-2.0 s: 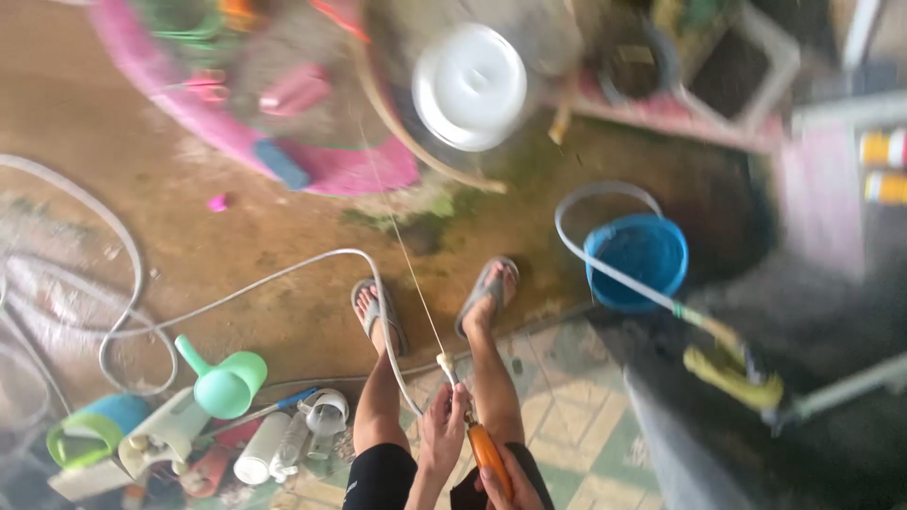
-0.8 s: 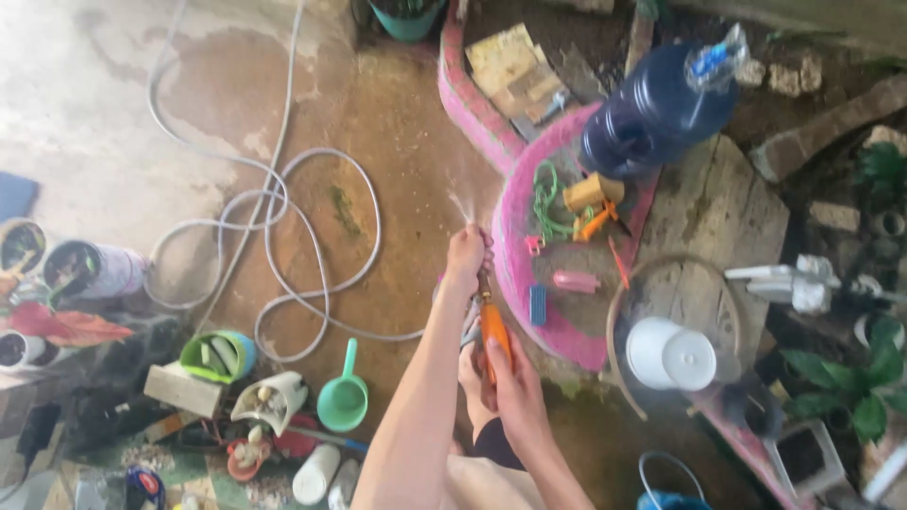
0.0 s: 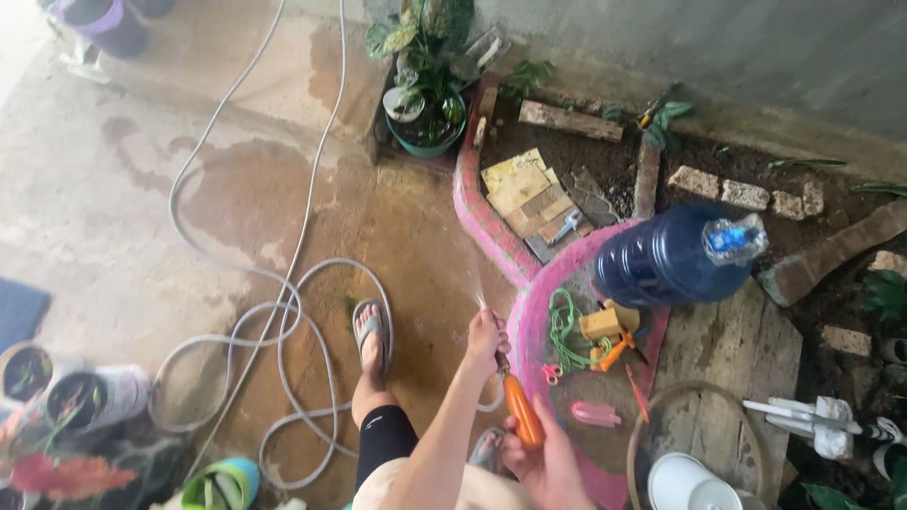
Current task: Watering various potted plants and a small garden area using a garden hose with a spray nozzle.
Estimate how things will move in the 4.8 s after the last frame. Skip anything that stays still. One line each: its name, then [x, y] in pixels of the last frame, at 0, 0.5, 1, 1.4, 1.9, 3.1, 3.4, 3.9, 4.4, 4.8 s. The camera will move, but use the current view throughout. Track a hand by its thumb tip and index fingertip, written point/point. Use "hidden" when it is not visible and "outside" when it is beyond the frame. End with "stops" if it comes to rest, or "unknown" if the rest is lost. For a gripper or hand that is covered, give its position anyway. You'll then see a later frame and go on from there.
brass spray nozzle with orange handle: [512, 382] [453, 275] [431, 217] [430, 179] [417, 141] [397, 140] [394, 143] stops
long gray garden hose: [295, 404] [238, 264] [268, 173] [307, 137] [316, 95] [350, 108] [349, 112] stops
left hand: [485, 309]/[496, 320] [445, 221]/[467, 232] [434, 194]/[441, 192] [433, 172]/[441, 172] [421, 140]/[429, 138] [410, 138]/[416, 139] [408, 141]/[413, 141] [408, 140]/[413, 140] [409, 145]/[413, 148] [409, 151]/[413, 153]
right hand: [536, 396]/[512, 402] [453, 270]/[455, 267] [428, 196]/[434, 205] [426, 146]/[433, 165] [412, 110]/[422, 129] [386, 114]/[388, 138] [392, 118]/[396, 141] [393, 121]/[386, 144] [398, 132]/[383, 145] [396, 113]/[399, 139]

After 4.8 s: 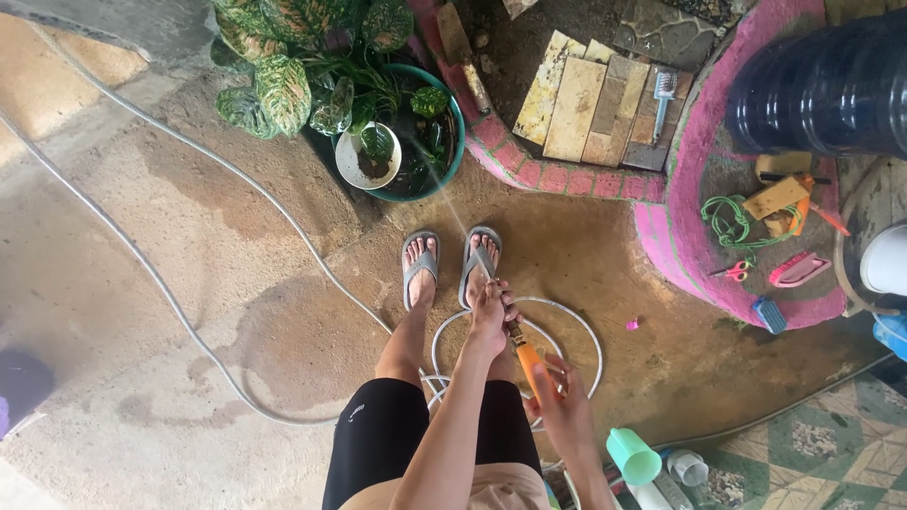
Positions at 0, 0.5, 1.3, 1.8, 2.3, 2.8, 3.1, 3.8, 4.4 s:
brass spray nozzle with orange handle: [524, 350] [524, 335] [557, 368] [558, 368] [524, 332] [527, 327] [531, 329] [539, 299] [646, 245]
long gray garden hose: [434, 351] [431, 344] [455, 343] [469, 342] [444, 337] [432, 336] [432, 335] [441, 355] [438, 334]
left hand: [493, 279]/[507, 287] [494, 269]/[508, 275] [532, 305]/[548, 309] [530, 305]/[536, 311] [490, 269]/[508, 273] [488, 271]/[505, 270] [490, 276]/[507, 274] [405, 233]/[434, 221] [407, 251]/[417, 242]
right hand: [538, 366]/[546, 361] [527, 354]/[532, 350] [579, 376]/[556, 381] [575, 384]/[582, 382] [545, 344]/[522, 364] [531, 347]/[541, 333] [536, 347]/[542, 331] [549, 325]/[556, 301] [650, 267]/[659, 246]

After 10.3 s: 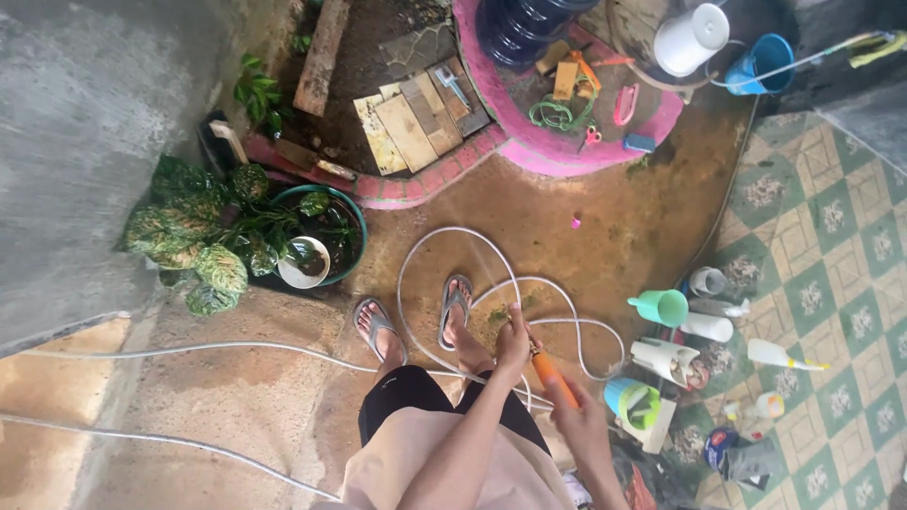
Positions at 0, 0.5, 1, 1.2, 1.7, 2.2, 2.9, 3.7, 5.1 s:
brass spray nozzle with orange handle: [540, 361] [538, 381] [576, 390] [612, 385] [644, 378] [638, 377] [625, 364] [614, 370] [632, 329]
long gray garden hose: [451, 229] [464, 230] [505, 234] [530, 232] [557, 233] [548, 232] [538, 231] [532, 228] [538, 236]
left hand: [511, 303]/[532, 336] [511, 323]/[533, 362] [552, 336]/[572, 378] [581, 335]/[602, 375] [611, 330]/[633, 369] [605, 332]/[630, 372] [601, 323]/[615, 350] [588, 329]/[602, 354] [569, 289]/[583, 284]
right hand: [549, 381]/[551, 373] [551, 399]/[554, 396] [604, 401]/[588, 402] [628, 399]/[628, 393] [665, 382]/[647, 391] [650, 392]/[647, 384] [650, 370]/[631, 375] [632, 372]/[619, 381] [662, 346]/[658, 332]

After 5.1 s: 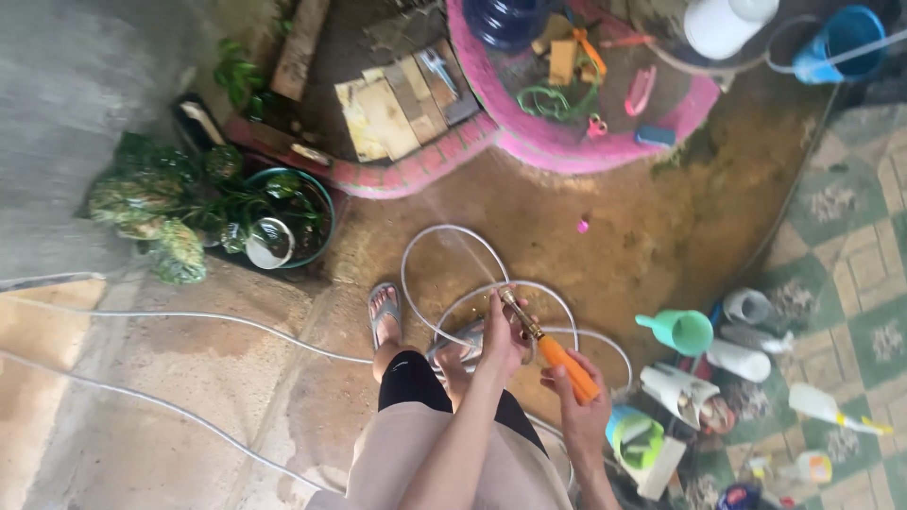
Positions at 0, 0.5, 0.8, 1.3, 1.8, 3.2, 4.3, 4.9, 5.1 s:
brass spray nozzle with orange handle: [546, 344] [513, 219] [458, 137] [427, 62] outside outside outside outside outside
long gray garden hose: [446, 227] [374, 183] [319, 150] [278, 121] [261, 82] outside outside outside outside
left hand: [492, 290]/[511, 287] [455, 165]/[492, 153] [424, 117]/[478, 144] [395, 70]/[442, 107] outside/[464, 3] outside outside outside outside
right hand: [558, 367]/[568, 350] [518, 253]/[536, 234] [456, 148]/[473, 128] [421, 73]/[441, 51] outside outside outside outside outside

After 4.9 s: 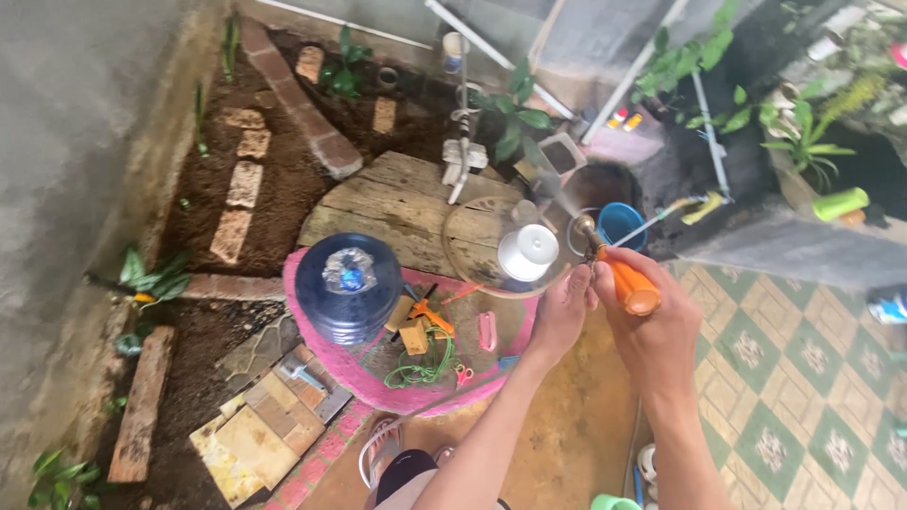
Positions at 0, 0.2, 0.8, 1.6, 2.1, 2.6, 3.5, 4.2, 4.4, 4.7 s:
brass spray nozzle with orange handle: [607, 258] [626, 271] [646, 276] [734, 309] outside outside outside outside outside outside
long gray garden hose: [446, 399] [469, 400] [481, 397] [594, 405] [794, 411] [839, 306] [874, 162] [874, 135] [867, 132] [864, 129]
left hand: [581, 265]/[598, 293] [597, 276]/[612, 308] [611, 280]/[621, 317] [690, 309]/[712, 327] outside outside [838, 192]/[833, 206] [845, 160]/[837, 173] [840, 157]/[831, 171] [832, 157]/[825, 173]
right hand: [598, 268]/[603, 250] [617, 278]/[624, 261] [641, 284]/[649, 266] [749, 327]/[758, 310] outside outside outside outside outside outside

